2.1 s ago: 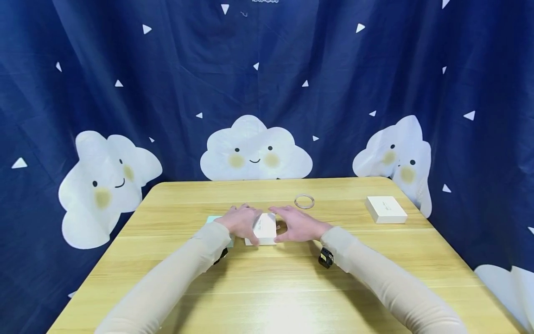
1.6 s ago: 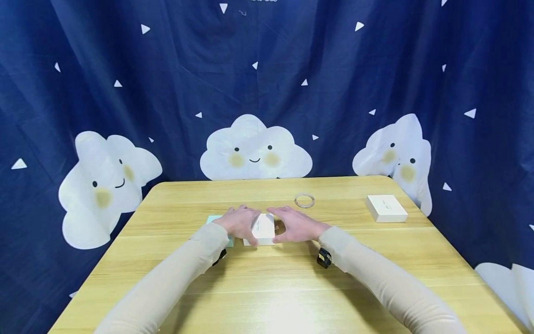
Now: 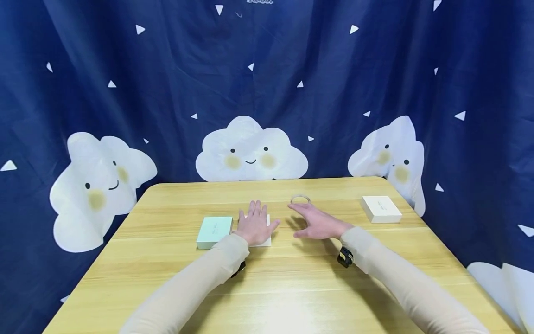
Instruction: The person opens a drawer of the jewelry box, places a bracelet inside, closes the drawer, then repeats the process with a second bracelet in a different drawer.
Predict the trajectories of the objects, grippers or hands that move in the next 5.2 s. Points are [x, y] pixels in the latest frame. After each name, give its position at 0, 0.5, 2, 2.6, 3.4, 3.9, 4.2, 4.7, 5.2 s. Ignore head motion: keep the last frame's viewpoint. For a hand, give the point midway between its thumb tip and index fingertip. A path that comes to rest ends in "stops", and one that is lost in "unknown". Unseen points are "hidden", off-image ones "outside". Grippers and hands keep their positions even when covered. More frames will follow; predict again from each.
right hand: [289, 220] [298, 219] [346, 206] [359, 208] [372, 207] [374, 207] stops

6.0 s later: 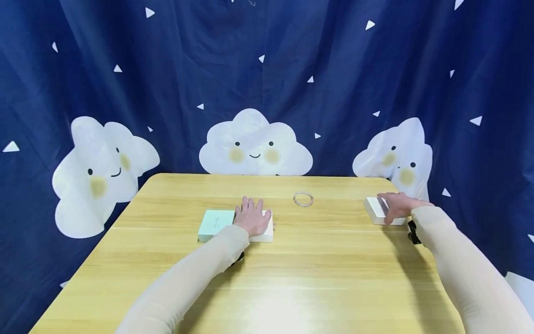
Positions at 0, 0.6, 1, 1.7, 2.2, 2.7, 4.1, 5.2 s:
pale pink jewelry box with drawer: [385, 211] [385, 211] [385, 211] [385, 211] [384, 211] [382, 211] [354, 212] [326, 216]
right hand: [383, 210] [385, 210] [384, 210] [384, 210] [385, 212] [381, 210] [352, 211] [322, 216]

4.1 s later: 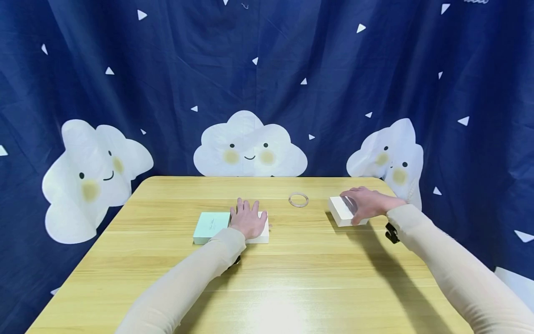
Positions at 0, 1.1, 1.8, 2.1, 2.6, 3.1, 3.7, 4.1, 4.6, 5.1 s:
pale pink jewelry box with drawer: [348, 212] [321, 216] [307, 220] [302, 221] [297, 222] stops
left hand: [260, 206] [260, 206] [260, 206] [260, 206] [260, 206] [260, 206] [260, 206] [261, 206] [262, 207] [277, 204]
right hand: [346, 210] [317, 217] [304, 220] [298, 221] [293, 221] [289, 224] [288, 226] [289, 225] [300, 223] [313, 225]

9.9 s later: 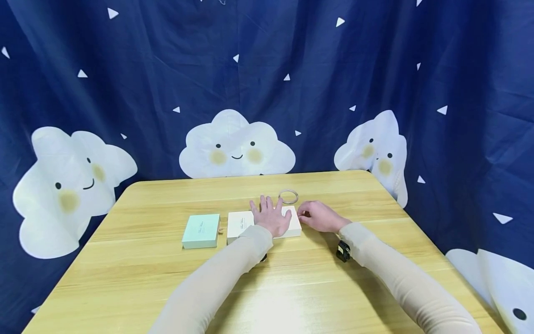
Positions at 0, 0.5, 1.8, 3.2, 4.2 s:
right hand: [297, 219] [299, 219] [303, 219] [315, 217] [316, 215]

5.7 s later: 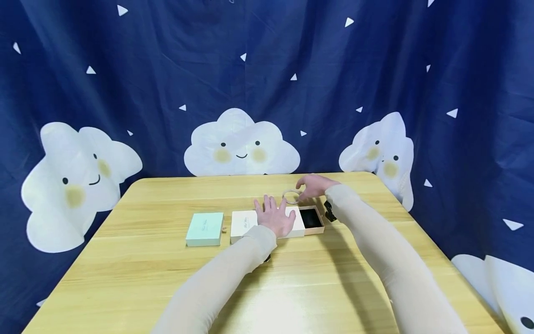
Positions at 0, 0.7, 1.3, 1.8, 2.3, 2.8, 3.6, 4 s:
silver bangle bracelet: [292, 197] [292, 197] [292, 197] [291, 198] [292, 198] [292, 197] [299, 198] [301, 203]

